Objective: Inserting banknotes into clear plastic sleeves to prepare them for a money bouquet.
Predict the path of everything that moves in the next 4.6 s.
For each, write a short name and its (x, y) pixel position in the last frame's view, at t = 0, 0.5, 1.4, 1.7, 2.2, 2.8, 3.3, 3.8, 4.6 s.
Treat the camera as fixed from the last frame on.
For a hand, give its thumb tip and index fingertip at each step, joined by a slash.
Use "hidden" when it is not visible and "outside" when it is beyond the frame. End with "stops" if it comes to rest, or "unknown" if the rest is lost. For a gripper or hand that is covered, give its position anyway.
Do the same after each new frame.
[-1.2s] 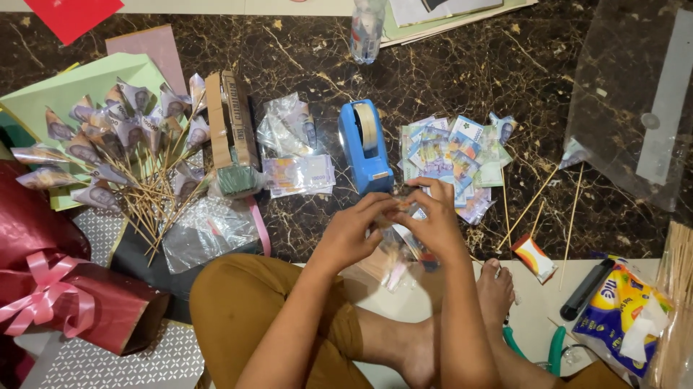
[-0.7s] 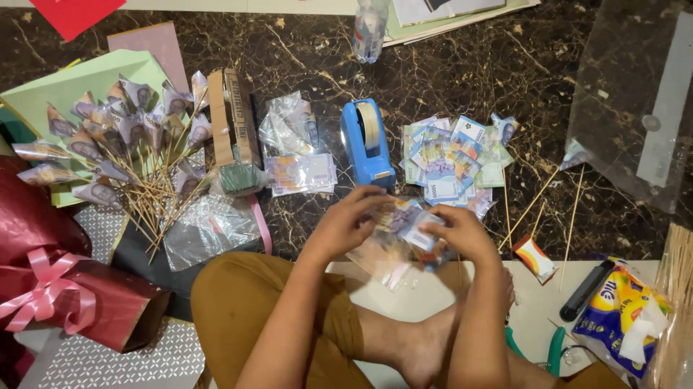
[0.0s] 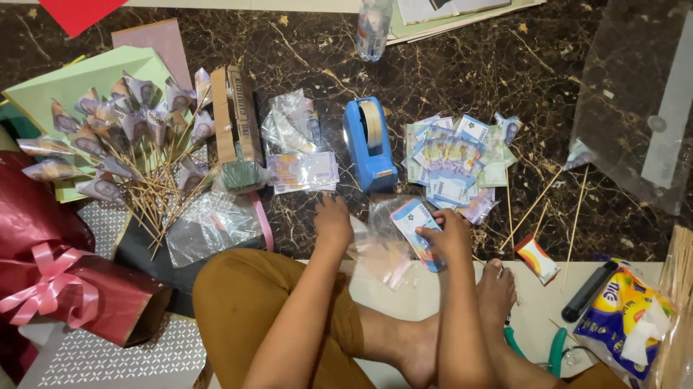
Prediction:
blue 50000 banknote: (418, 230) (437, 228) (424, 227) (417, 211) (409, 208) (412, 210) (414, 210) (411, 210) (410, 221)
clear plastic sleeve: hidden (354, 232) (352, 221) (366, 201) (367, 195) (367, 191) (368, 192) (367, 192) (370, 186)
left hand: (342, 227)/(337, 205) (333, 209)/(337, 210) (345, 189)/(345, 175) (356, 181)/(363, 167) (372, 191)/(365, 184) (377, 193)/(372, 189) (377, 192)/(372, 189) (380, 194)/(375, 188) (392, 211)/(388, 196)
right hand: (419, 232)/(435, 217) (444, 222)/(446, 214) (428, 222)/(428, 216) (423, 199)/(424, 197) (414, 200)/(418, 195) (415, 206)/(426, 182) (417, 207)/(429, 180) (415, 206)/(426, 181) (411, 222)/(416, 187)

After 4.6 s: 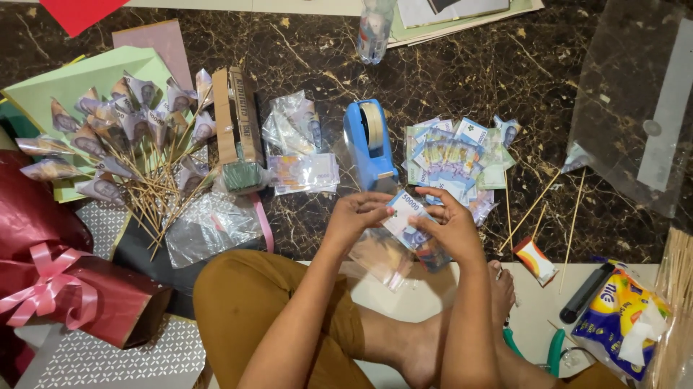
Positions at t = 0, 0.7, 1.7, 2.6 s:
blue 50000 banknote: (410, 223) (409, 225) (399, 224) (391, 219)
clear plastic sleeve: (370, 188) (373, 191) (379, 197) (381, 205)
left hand: (392, 213)/(388, 198) (396, 217)/(390, 190) (391, 206)/(384, 192) (380, 197)/(370, 189)
right hand: (411, 224)/(417, 189) (411, 227)/(416, 189) (398, 218)/(410, 183) (397, 220)/(401, 198)

